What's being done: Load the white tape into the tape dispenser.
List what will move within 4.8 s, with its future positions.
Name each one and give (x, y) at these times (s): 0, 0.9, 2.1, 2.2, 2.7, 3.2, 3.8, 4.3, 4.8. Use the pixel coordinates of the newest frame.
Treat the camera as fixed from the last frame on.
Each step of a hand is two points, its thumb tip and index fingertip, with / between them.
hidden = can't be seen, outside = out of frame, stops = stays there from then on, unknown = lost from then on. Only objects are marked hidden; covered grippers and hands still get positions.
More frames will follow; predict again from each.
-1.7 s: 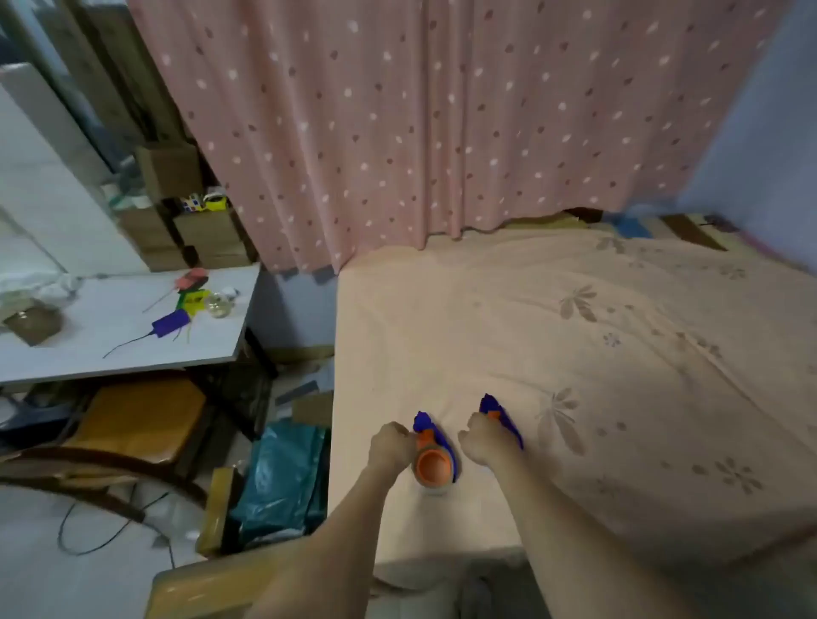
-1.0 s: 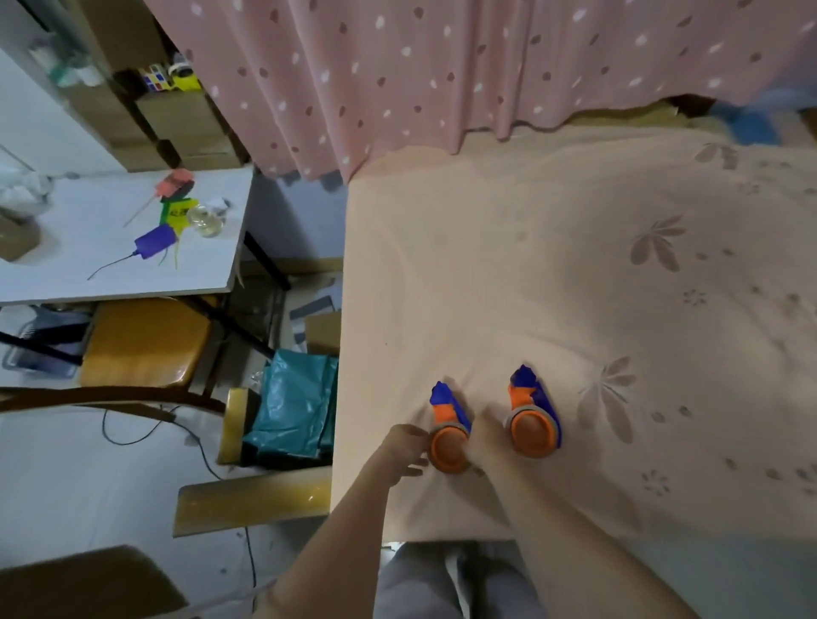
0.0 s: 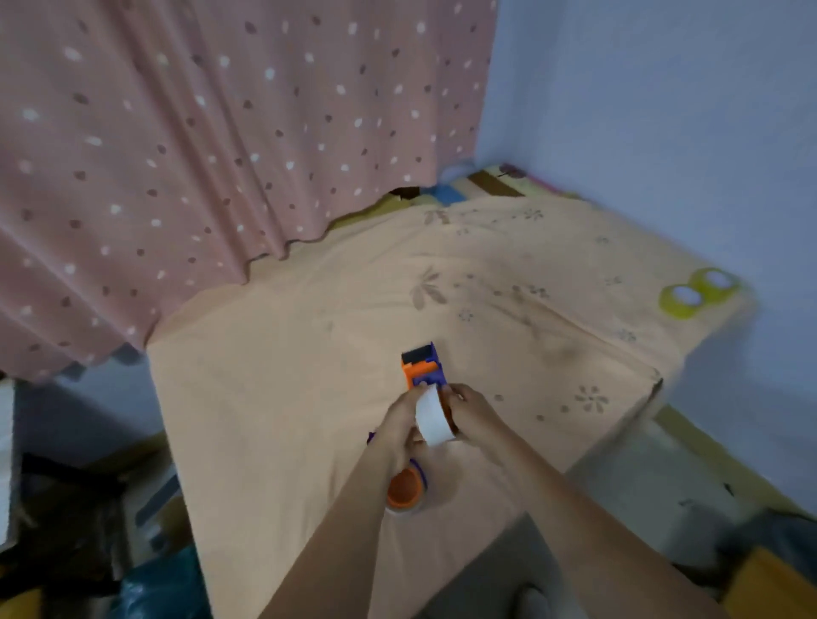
blue and orange tape dispenser: (425, 376) (715, 313) (671, 213) (670, 205) (642, 214) (637, 210) (634, 209) (613, 234) (605, 247)
white tape roll: (435, 415) (723, 354) (692, 231) (692, 221) (667, 224) (661, 219) (664, 218) (664, 221) (653, 256)
left hand: (436, 388)/(442, 395) (722, 321)/(723, 337) (685, 215)/(677, 224) (693, 207)/(679, 216) (662, 213)/(649, 223) (660, 204)/(645, 207) (637, 210)/(635, 219) (616, 221)/(608, 233) (608, 234)/(597, 247)
right hand: (442, 390)/(439, 396) (723, 317)/(711, 332) (680, 221)/(677, 211) (681, 216)/(674, 205) (669, 214)/(655, 211) (654, 203)/(658, 215) (659, 223)/(635, 208) (648, 230)/(639, 224) (643, 277)/(636, 259)

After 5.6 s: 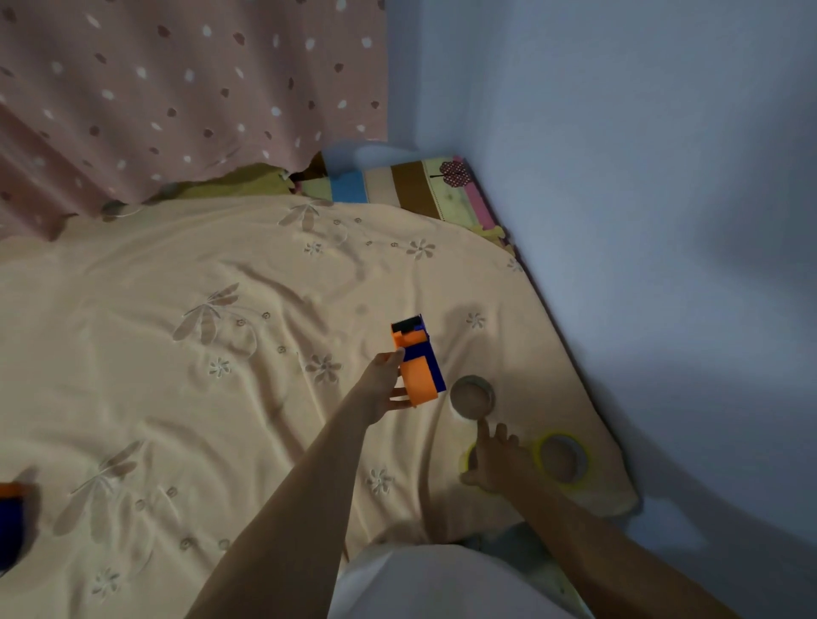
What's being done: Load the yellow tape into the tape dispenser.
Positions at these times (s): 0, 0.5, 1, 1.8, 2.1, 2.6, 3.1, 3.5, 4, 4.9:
blue and orange tape dispenser: (417, 361) (401, 375) (411, 325) (422, 301) (430, 297) (422, 295) (429, 298) (420, 297) (317, 336) outside
yellow tape roll: (477, 462) (480, 460) (452, 347) (422, 345) (423, 335) (416, 334) (421, 335) (413, 331) (315, 367) outside
left hand: (405, 349)/(405, 359) (388, 366)/(390, 372) (398, 316)/(400, 316) (435, 353)/(426, 306) (432, 354)/(428, 306) (431, 352)/(423, 305) (430, 349)/(424, 308) (424, 357)/(419, 310) (339, 402)/(324, 355) outside
right hand: (459, 475)/(485, 415) (476, 484)/(476, 433) (454, 355)/(456, 323) (424, 349)/(431, 311) (421, 332)/(432, 314) (416, 331)/(427, 307) (420, 332)/(431, 307) (409, 329)/(452, 297) (294, 385)/(335, 345) outside/(17, 559)

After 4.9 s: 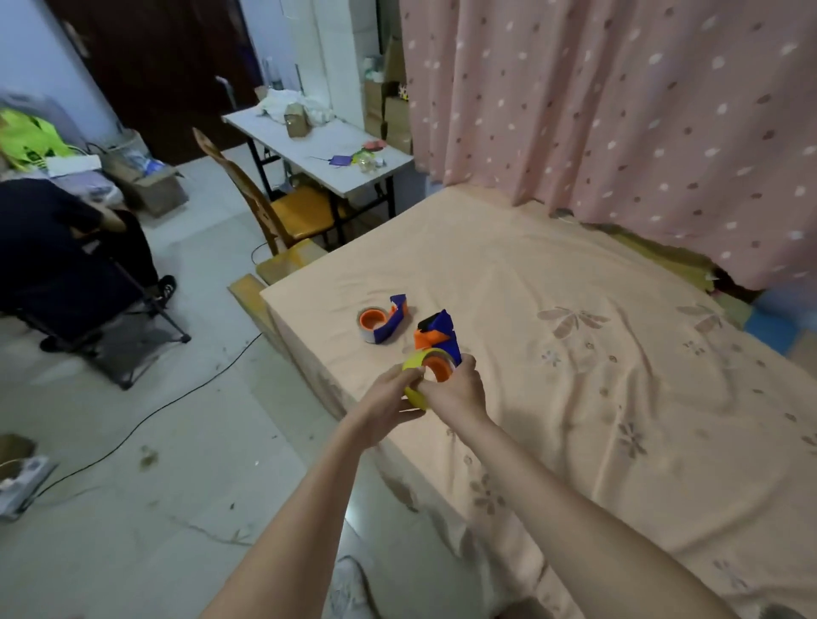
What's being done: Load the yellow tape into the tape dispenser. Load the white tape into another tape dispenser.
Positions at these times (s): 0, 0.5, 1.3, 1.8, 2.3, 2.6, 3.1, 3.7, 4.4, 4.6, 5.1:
blue and orange tape dispenser: (438, 345) (341, 313) (318, 244) (326, 245) (331, 276) (334, 287) (337, 283) stops
blue and orange tape dispenser: (387, 319) (387, 319) (387, 319) (387, 319) (387, 319) (387, 319) (387, 319) (394, 314) (413, 272) (425, 264) (454, 354)
white tape roll: (373, 323) (373, 323) (373, 323) (373, 323) (373, 323) (373, 323) (373, 323) (375, 317) (389, 276) (396, 269) (419, 353)
yellow tape roll: (428, 375) (312, 332) (297, 245) (299, 238) (305, 264) (310, 274) (314, 270) (312, 266) (312, 266) (312, 266) hidden
left hand: (424, 370)/(428, 376) (318, 331)/(322, 345) (292, 251)/(297, 260) (297, 244)/(303, 252) (306, 273)/(307, 281) (311, 280)/(313, 287) (311, 279)/(314, 284) (354, 289)/(355, 291) (386, 257)/(388, 271) (408, 248)/(412, 264) (432, 326)/(431, 352)
right hand: (412, 377)/(455, 355) (307, 339)/(359, 322) (307, 249)/(327, 245) (320, 248)/(329, 249) (319, 279)/(318, 277) (320, 291)/(318, 288) (325, 286)/(323, 284) (354, 306)/(401, 317) (383, 265)/(405, 276) (391, 260)/(410, 261) (414, 334)/(445, 357)

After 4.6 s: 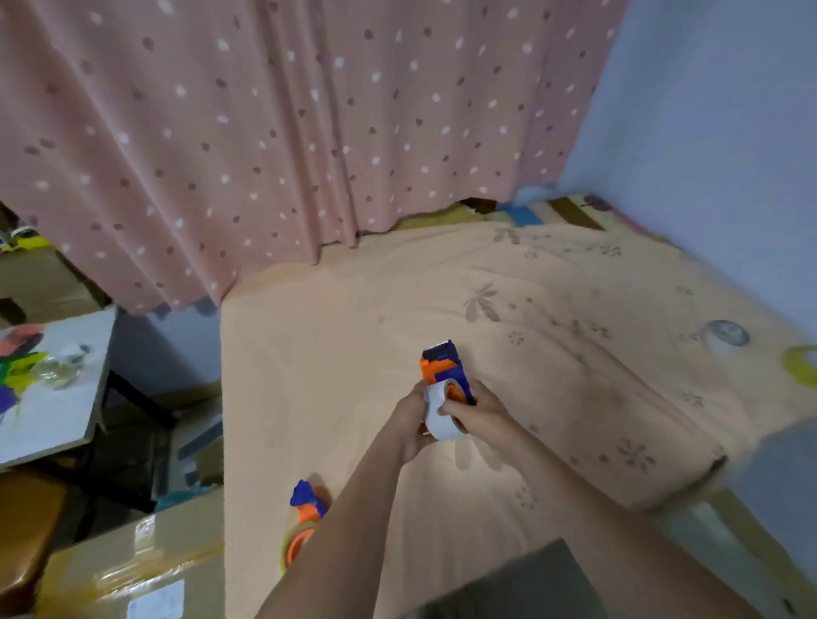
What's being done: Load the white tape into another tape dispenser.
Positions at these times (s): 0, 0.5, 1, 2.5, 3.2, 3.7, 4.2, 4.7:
blue and orange tape dispenser: (446, 375) (590, 403) (760, 390) (778, 264) (767, 271) (731, 283) (721, 284) (739, 289)
white tape roll: (446, 410) (585, 436) (767, 425) (796, 283) (812, 273) (781, 302) (769, 315) (793, 314)
left hand: (438, 379)/(454, 387) (584, 404)/(592, 422) (773, 395)/(765, 415) (777, 268)/(775, 277) (769, 270)/(772, 275) (733, 276)/(723, 285) (724, 277)/(711, 286) (746, 279)/(724, 292)
right hand: (442, 408)/(443, 388) (576, 428)/(587, 413) (764, 410)/(779, 400) (804, 273)/(780, 273) (813, 270)/(784, 269) (769, 314)/(769, 296) (760, 331)/(757, 308) (797, 349)/(805, 326)

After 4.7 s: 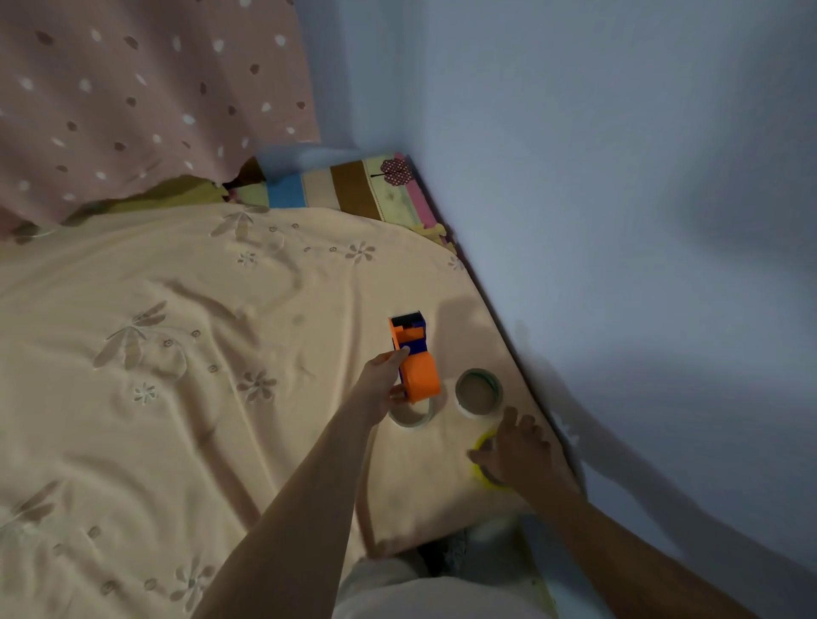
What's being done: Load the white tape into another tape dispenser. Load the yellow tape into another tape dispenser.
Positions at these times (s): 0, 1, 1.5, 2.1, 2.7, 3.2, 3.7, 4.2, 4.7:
blue and orange tape dispenser: (415, 356) (404, 338) (401, 319) (397, 319) (353, 333) (188, 424) outside outside outside
yellow tape roll: (494, 459) (440, 364) (406, 363) (391, 359) (350, 373) (204, 456) outside outside outside
left hand: (410, 349)/(405, 356) (394, 337)/(396, 329) (401, 340)/(413, 334) (395, 372)/(399, 341) (349, 373)/(341, 348) (166, 470)/(191, 473) outside outside outside
right hand: (466, 452)/(511, 408) (438, 353)/(443, 350) (405, 351)/(416, 342) (404, 353)/(407, 354) (366, 365)/(365, 359) (219, 447)/(231, 451) outside outside outside

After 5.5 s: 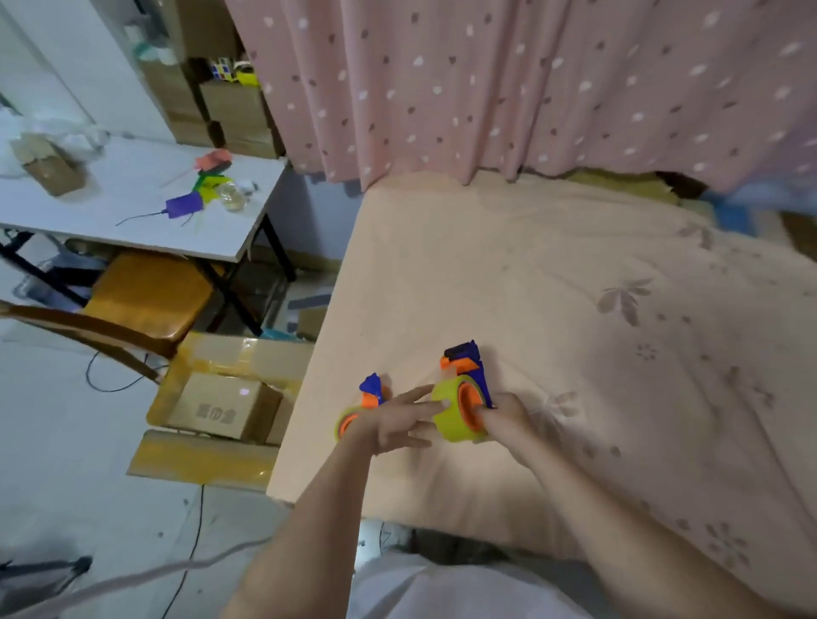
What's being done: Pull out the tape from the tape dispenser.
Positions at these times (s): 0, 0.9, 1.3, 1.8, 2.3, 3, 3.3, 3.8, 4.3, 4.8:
blue and orange tape dispenser: (467, 376) (460, 314) (457, 311) (462, 310) (467, 299) (462, 297) (480, 310) (486, 310) (484, 310) (485, 318)
yellow tape roll: (460, 408) (457, 353) (465, 349) (469, 348) (472, 334) (472, 332) (474, 346) (477, 349) (471, 347) (470, 354)
left hand: (451, 405)/(442, 395) (477, 363)/(459, 324) (482, 334)/(463, 320) (487, 331)/(468, 317) (492, 331)/(466, 300) (486, 315)/(465, 298) (488, 348)/(473, 312) (489, 358)/(481, 311) (479, 356)/(484, 314) (478, 362)/(485, 322)
right hand: (470, 404)/(468, 406) (457, 320)/(457, 319) (459, 322)/(464, 323) (462, 317)/(468, 321) (481, 281)/(486, 285) (474, 283)/(480, 285) (516, 264)/(513, 268) (519, 256)/(509, 258) (503, 244)/(501, 230) (499, 255)/(507, 241)

